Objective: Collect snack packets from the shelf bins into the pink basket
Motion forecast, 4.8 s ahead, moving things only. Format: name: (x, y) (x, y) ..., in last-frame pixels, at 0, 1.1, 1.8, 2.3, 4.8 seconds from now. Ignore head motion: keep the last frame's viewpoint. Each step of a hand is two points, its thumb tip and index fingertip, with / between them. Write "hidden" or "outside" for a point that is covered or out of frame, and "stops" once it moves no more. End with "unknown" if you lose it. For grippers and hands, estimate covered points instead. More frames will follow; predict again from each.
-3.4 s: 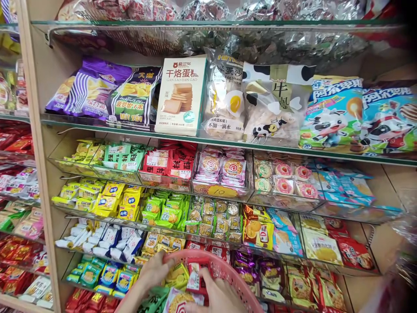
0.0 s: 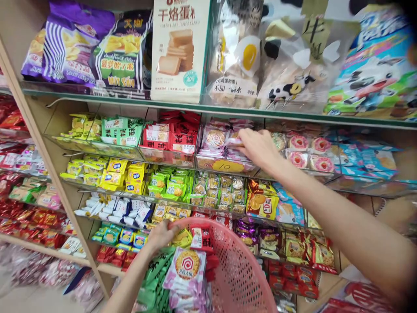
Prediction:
pink plastic basket: hidden (212, 283) (212, 291) (212, 292) (256, 288)
pink sesame cracker packet: (240, 143) (211, 213) (190, 275) (192, 280) (232, 291)
right hand: (239, 146)/(239, 140) (209, 216)/(215, 209) (187, 284)/(191, 264) outside/(187, 250) unknown

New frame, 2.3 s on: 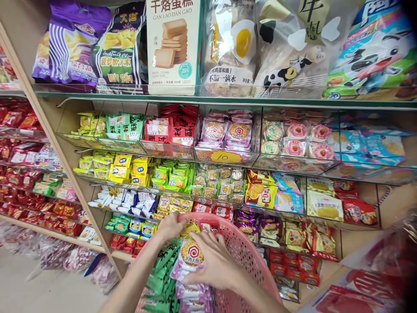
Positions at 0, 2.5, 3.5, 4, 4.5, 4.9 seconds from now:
pink plastic basket: (212, 271) (254, 269) (279, 281) (300, 293) (290, 286) (278, 284)
pink sesame cracker packet: (192, 258) (231, 271) (252, 275) (272, 288) (261, 277) (254, 277)
left hand: (187, 218)/(181, 220) (230, 236)/(225, 231) (245, 234)/(236, 232) (259, 243)/(247, 238) (251, 236)/(242, 235) (244, 237)/(235, 234)

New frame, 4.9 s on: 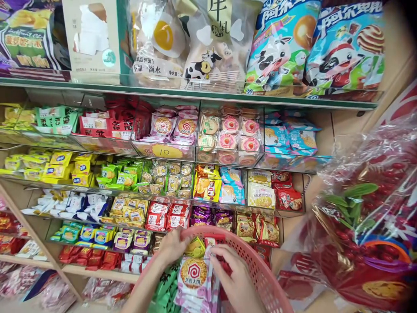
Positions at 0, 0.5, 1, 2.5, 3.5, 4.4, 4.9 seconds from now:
pink plastic basket: (215, 278) (215, 265) (213, 265) (210, 276) outside outside outside
pink sesame cracker packet: (194, 275) (192, 266) (190, 263) (186, 261) (184, 272) (215, 287) (215, 284)
yellow biscuit packet: (207, 190) (207, 190) (207, 189) (229, 266) outside outside outside
left hand: (190, 235)/(184, 233) (187, 230)/(181, 227) (186, 228)/(180, 228) (182, 227)/(176, 226) (180, 233)/(173, 230) (209, 243)/(201, 237) (213, 241)/(204, 235)
right hand: (214, 257)/(208, 253) (219, 176)/(219, 181) (216, 173)/(216, 174) (237, 233)/(239, 242) (221, 297)/outside unknown

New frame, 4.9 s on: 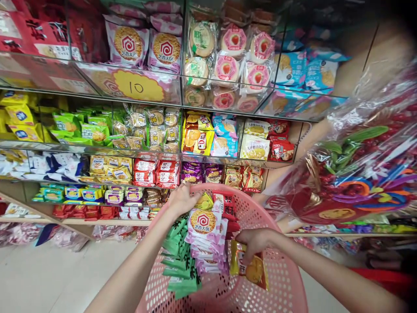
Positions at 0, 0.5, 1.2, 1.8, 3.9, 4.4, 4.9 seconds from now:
pink plastic basket: (222, 261) (207, 240) (200, 231) (188, 249) (154, 250) (160, 236) (169, 229)
pink sesame cracker packet: (203, 223) (183, 220) (177, 217) (152, 247) (122, 245) (130, 236) (138, 226)
yellow biscuit packet: (249, 265) (226, 249) (212, 243) (202, 259) (172, 262) (168, 252) (181, 245)
left hand: (201, 192)/(192, 188) (178, 190)/(171, 189) (172, 188)/(165, 188) (145, 213)/(138, 213) (107, 212)/(114, 208) (120, 204)/(121, 208) (130, 193)/(134, 197)
right hand: (246, 271)/(241, 260) (224, 259)/(215, 233) (227, 258)/(209, 225) (212, 280)/(200, 241) (175, 238)/(178, 222) unknown

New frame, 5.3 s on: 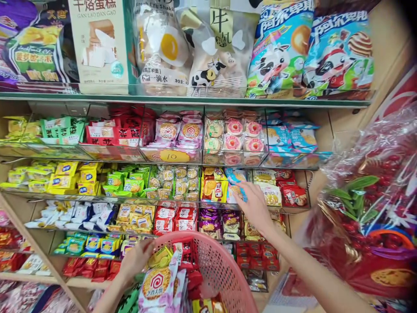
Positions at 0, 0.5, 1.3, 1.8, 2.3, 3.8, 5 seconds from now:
pink plastic basket: (192, 280) (190, 274) (185, 275) (185, 277) (188, 279) outside outside
yellow biscuit packet: (207, 307) (206, 300) (206, 300) (206, 302) (209, 305) outside outside
yellow biscuit packet: (214, 190) (214, 190) (214, 190) (212, 184) (216, 182) outside outside
left hand: (153, 241)/(155, 243) (150, 240)/(150, 241) (147, 241)/(147, 242) (148, 241)/(147, 241) (151, 240)/(151, 241) (150, 245)/(149, 244) (146, 247)/(146, 246)
right hand: (236, 192)/(234, 185) (212, 182)/(211, 177) (210, 176)/(205, 169) (214, 179)/(207, 172) (215, 193)/(207, 183) outside outside/(200, 299)

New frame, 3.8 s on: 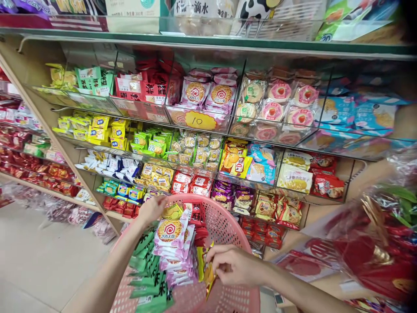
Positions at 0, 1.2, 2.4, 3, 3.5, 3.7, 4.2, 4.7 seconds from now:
pink plastic basket: (188, 263) (185, 265) (184, 248) (185, 241) stops
yellow biscuit packet: (210, 271) (212, 262) (213, 262) (212, 260) stops
right hand: (221, 274)/(215, 281) (219, 272)/(206, 247) (214, 268)/(205, 247) (220, 243)/(221, 232) (231, 168)/(231, 150) (230, 168)/(229, 148) (231, 166)/(228, 149) (232, 162)/(235, 156)

